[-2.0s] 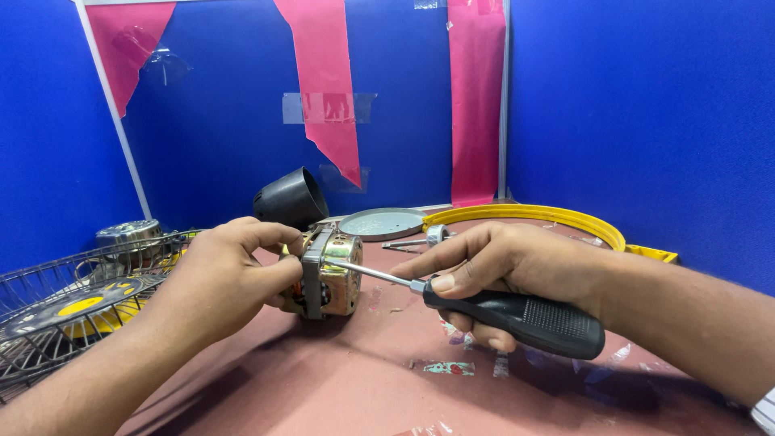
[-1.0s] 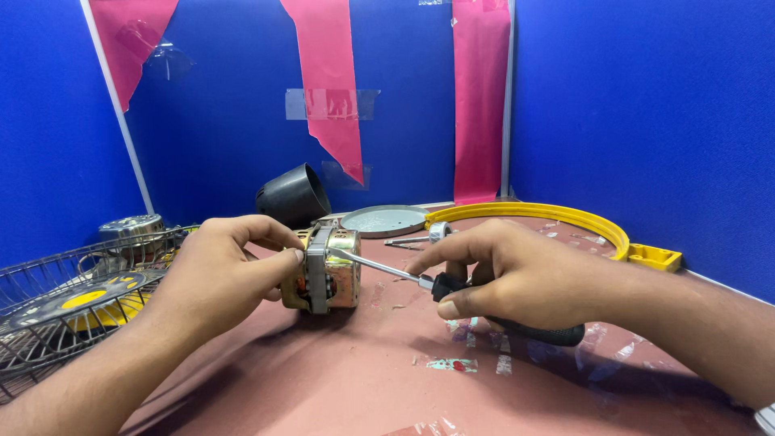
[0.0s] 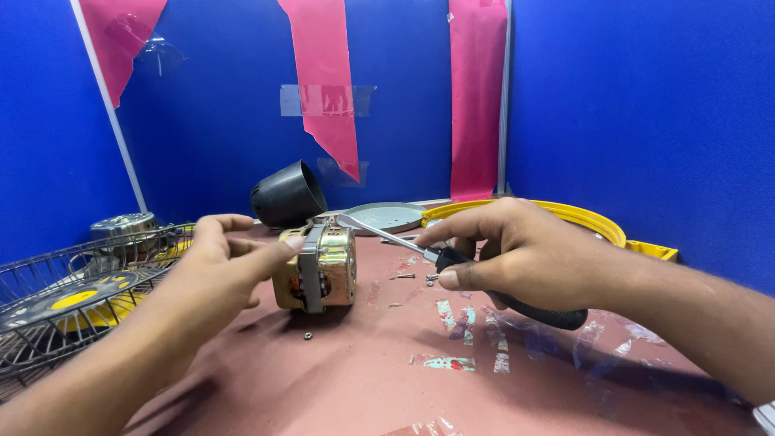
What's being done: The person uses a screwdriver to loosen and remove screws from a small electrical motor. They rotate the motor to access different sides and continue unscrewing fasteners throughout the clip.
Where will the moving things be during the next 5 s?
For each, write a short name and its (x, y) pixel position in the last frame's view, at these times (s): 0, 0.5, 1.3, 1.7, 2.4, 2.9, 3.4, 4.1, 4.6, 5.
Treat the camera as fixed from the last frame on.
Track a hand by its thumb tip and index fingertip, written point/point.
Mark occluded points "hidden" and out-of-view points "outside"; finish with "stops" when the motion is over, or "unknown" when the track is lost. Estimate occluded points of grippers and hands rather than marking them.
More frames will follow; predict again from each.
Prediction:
black-handled flathead screwdriver: (460, 264) (463, 263) (461, 261) (461, 261) (469, 230) (509, 172) (517, 169) (552, 172) (540, 178) (533, 180)
left hand: (302, 241)/(257, 226) (314, 342)/(311, 324) (274, 343)/(281, 330) (268, 319)/(266, 315) (282, 353)/(276, 345) (386, 361)/(388, 352) (462, 288)/(458, 286) (414, 301)/(414, 290) stops
right hand: (442, 285)/(410, 246) (440, 282)/(419, 242) (440, 281)/(415, 240) (438, 279)/(416, 240) (453, 239)/(434, 211) (500, 164)/(484, 142) (511, 156)/(492, 140) (549, 138)/(526, 151) (540, 141)/(513, 155) (532, 144)/(507, 156)

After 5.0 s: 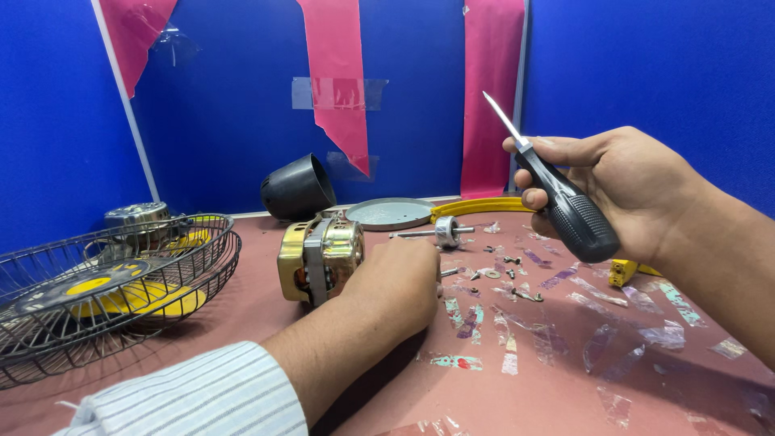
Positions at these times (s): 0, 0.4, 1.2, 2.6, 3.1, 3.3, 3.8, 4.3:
black-handled flathead screwdriver: (545, 176) (539, 178) (502, 203) (465, 265) (452, 279) (452, 280) (450, 281) (446, 278)
left hand: (423, 290)/(427, 284) (426, 198)/(430, 178) (320, 343)/(317, 316) (280, 232)/(282, 254) (290, 230)/(289, 249) (291, 230)/(290, 249) (278, 231)/(275, 248) (279, 231)/(284, 250)
right hand: (545, 138)/(519, 151) (539, 142)/(516, 153) (500, 175)/(474, 176) (450, 277)/(424, 256) (443, 290)/(410, 273) (444, 291)/(413, 272) (437, 294)/(405, 269) (432, 298)/(398, 263)

